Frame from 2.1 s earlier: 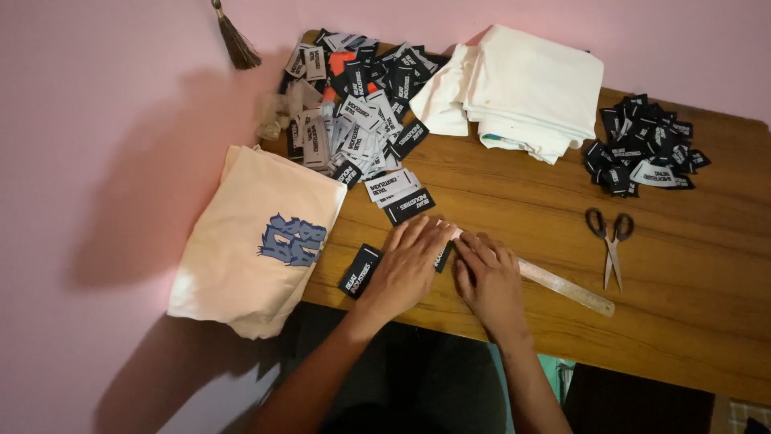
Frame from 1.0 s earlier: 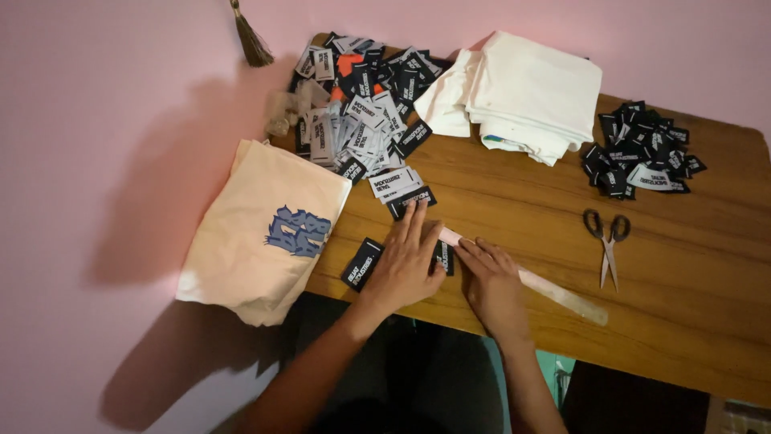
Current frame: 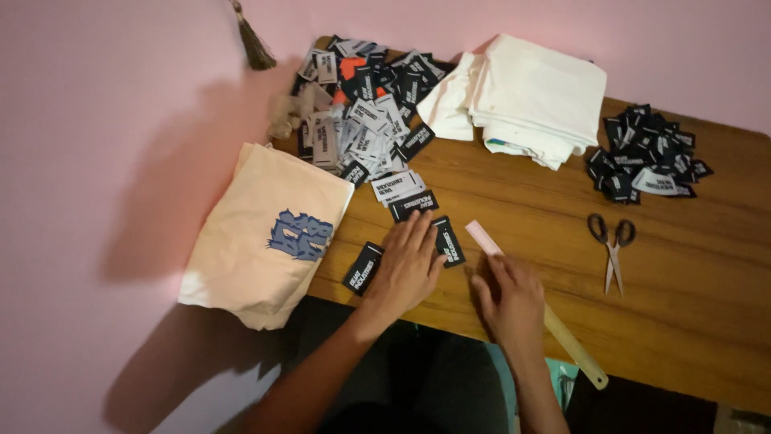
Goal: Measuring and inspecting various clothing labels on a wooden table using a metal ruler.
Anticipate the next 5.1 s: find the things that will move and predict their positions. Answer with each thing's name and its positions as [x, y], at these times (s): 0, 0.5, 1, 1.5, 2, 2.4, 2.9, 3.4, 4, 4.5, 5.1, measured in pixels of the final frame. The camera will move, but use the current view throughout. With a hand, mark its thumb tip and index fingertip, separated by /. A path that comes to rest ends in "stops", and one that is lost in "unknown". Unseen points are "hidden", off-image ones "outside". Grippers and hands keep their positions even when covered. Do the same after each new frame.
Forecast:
metal ruler: [536, 304] [558, 349] [533, 328] [521, 272] [519, 270] [517, 269] [518, 265] [514, 255] [508, 259] stops
black clothing label with white text: [447, 242] [451, 240] [450, 252] [449, 252] [449, 252] [449, 252] [447, 253] [446, 252] [440, 250] [441, 251] [445, 258]
left hand: [446, 256]/[436, 228] [443, 257]/[440, 235] [447, 298]/[441, 263] [441, 297]/[442, 265] [437, 298]/[441, 269] [461, 322]/[456, 271] [461, 321]/[455, 270] [461, 320]/[455, 270] [466, 320]/[448, 263] stops
right hand: [473, 279]/[488, 256] [502, 349]/[499, 329] [493, 305]/[490, 290] [468, 267]/[461, 266] [471, 267]/[459, 263] [470, 267]/[458, 265] [475, 266]/[455, 261] [473, 260]/[453, 253] [474, 266]/[456, 258] stops

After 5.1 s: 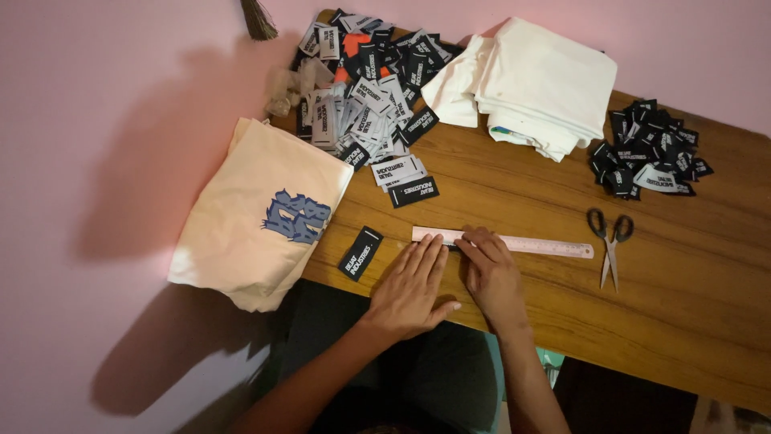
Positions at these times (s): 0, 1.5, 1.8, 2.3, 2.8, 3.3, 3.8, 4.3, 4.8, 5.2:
left hand: [457, 308]/[445, 250] [459, 307]/[446, 249] [459, 307]/[446, 249] [459, 306]/[446, 249] [458, 308]/[446, 250] [458, 307]/[446, 250] [458, 307]/[446, 250] [444, 264]/[447, 241] [447, 262]/[443, 250] [438, 237]/[437, 227]
right hand: [474, 253]/[453, 245] [473, 253]/[455, 243] [473, 254]/[456, 245] [473, 254]/[457, 243] [471, 253]/[457, 242] [471, 255]/[457, 244] [470, 253]/[456, 242] [471, 253]/[458, 240] [461, 242]/[461, 229] [458, 247]/[462, 229]

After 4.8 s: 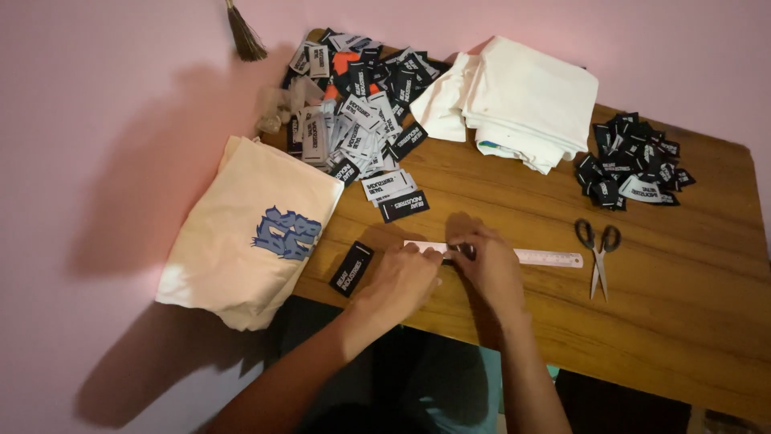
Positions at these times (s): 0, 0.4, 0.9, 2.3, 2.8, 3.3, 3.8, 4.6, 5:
metal ruler: [494, 254] [492, 256] [490, 257] [566, 353] [577, 162] [607, 74] [611, 71] [604, 67] [606, 64]
black clothing label with white text: [443, 260] [433, 261] [432, 261] [429, 251] [478, 77] [495, 29] [514, 24] [501, 41] [494, 42]
left hand: [437, 277]/[434, 265] [427, 253]/[426, 243] [426, 257]/[418, 234] [426, 253]/[432, 242] [482, 89]/[481, 64] [512, 25]/[498, 7] [513, 42]/outside [499, 33]/[493, 9] [502, 23]/[508, 4]
right hand: [451, 257]/[451, 244] [448, 262]/[451, 244] [449, 261]/[453, 245] [561, 386]/[562, 356] [576, 192]/[583, 146] [594, 90]/[610, 57] [599, 90]/[612, 54] [597, 75]/[608, 47] [599, 71]/[607, 47]

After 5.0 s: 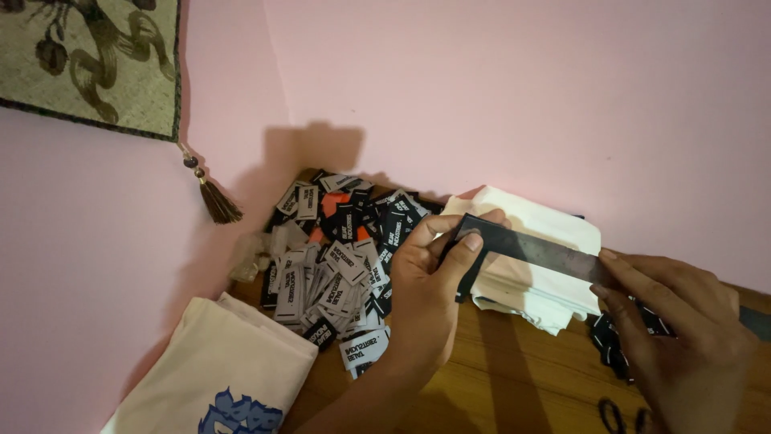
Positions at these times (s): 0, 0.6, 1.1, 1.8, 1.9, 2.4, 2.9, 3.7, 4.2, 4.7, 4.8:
metal ruler: [608, 274] [607, 273] [609, 275] [608, 275] [609, 275] [609, 277] [607, 277] [559, 304] [521, 300] [456, 264] [451, 261]
black clothing label with white text: [472, 256] [472, 263] [474, 266] [473, 266] [474, 266] [473, 265] [465, 265] [481, 272] [517, 280] [681, 278] [677, 282]
left hand: [480, 238]/[486, 217] [477, 240]/[490, 214] [477, 243]/[490, 219] [476, 243]/[490, 216] [477, 244]/[491, 217] [473, 239]/[484, 213] [467, 238]/[475, 207] [506, 264]/[523, 249] [517, 270]/[535, 243] [443, 235]/[457, 218] [439, 232]/[454, 216]
right hand: [601, 278]/[607, 258] [602, 279]/[608, 259] [602, 284]/[609, 260] [603, 285]/[609, 260] [603, 286]/[609, 258] [603, 290]/[604, 259] [600, 293]/[594, 261] [526, 299]/[521, 252] [492, 301]/[489, 286] [670, 274]/[665, 260] [673, 282]/[664, 267]

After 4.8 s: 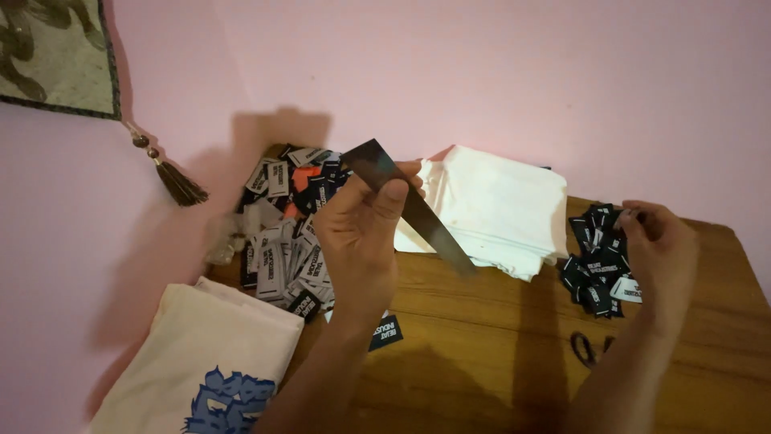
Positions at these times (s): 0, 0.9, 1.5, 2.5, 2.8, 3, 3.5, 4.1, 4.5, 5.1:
metal ruler: [414, 212] [289, 233] [44, 357] [433, 259] [426, 218] [428, 215] [537, 223] [582, 224] [581, 229] [581, 233]
black clothing label with white text: hidden [305, 428] hidden [491, 208] [448, 163] [432, 148] [418, 181] [460, 214] [458, 218] [454, 226]
left hand: [399, 183]/[414, 168] [241, 183]/[250, 157] outside [477, 196]/[480, 210] [419, 171]/[425, 163] [414, 156]/[418, 144] [423, 175]/[389, 124] [460, 214]/[468, 195] [461, 208]/[444, 235] [458, 211]/[465, 209]
right hand: [630, 218]/[622, 205] [413, 332]/[395, 245] outside/[293, 430] [485, 209]/[502, 206] [441, 250]/[450, 197] [427, 230]/[420, 226] [526, 211]/[522, 226] [553, 223]/[570, 212] [551, 222]/[567, 221] [555, 227]/[577, 218]

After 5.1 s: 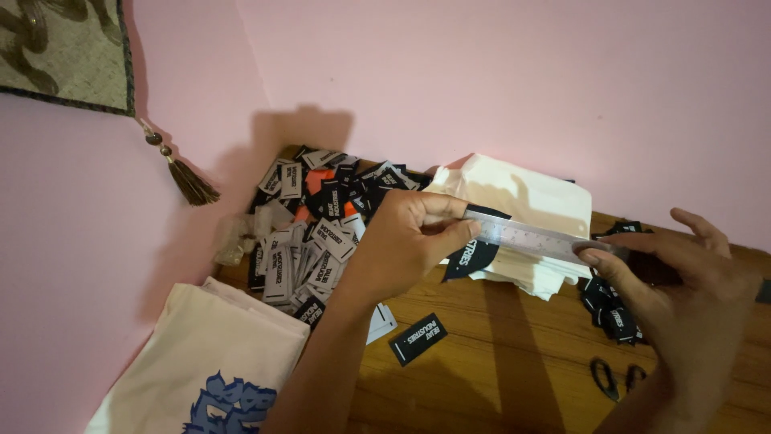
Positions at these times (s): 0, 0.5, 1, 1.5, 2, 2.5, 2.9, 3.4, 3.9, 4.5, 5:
metal ruler: [614, 257] [613, 256] [612, 241] [593, 238] [608, 239] [608, 238] [596, 237] [600, 236] [602, 237] [598, 237] [595, 236]
black clothing label with white text: [477, 245] [476, 246] [463, 208] [468, 190] [472, 201] [493, 211] [480, 225] [490, 207] [473, 215] [475, 221] [479, 220]
left hand: [481, 227]/[488, 224] [481, 224]/[476, 242] [472, 197]/[464, 190] [439, 181]/[433, 186] [473, 190]/[461, 186] [477, 216]/[489, 200] [462, 186]/[503, 222] [444, 180]/[469, 154] [434, 178]/[494, 205] [417, 166]/[511, 209] [412, 159]/[480, 158]
right hand: [585, 248]/[610, 240] [579, 251]/[610, 236] [572, 248]/[605, 214] [552, 241]/[583, 214] [564, 242]/[599, 213] [584, 248]/[604, 219] [576, 247]/[594, 215] [571, 245]/[595, 215] stops

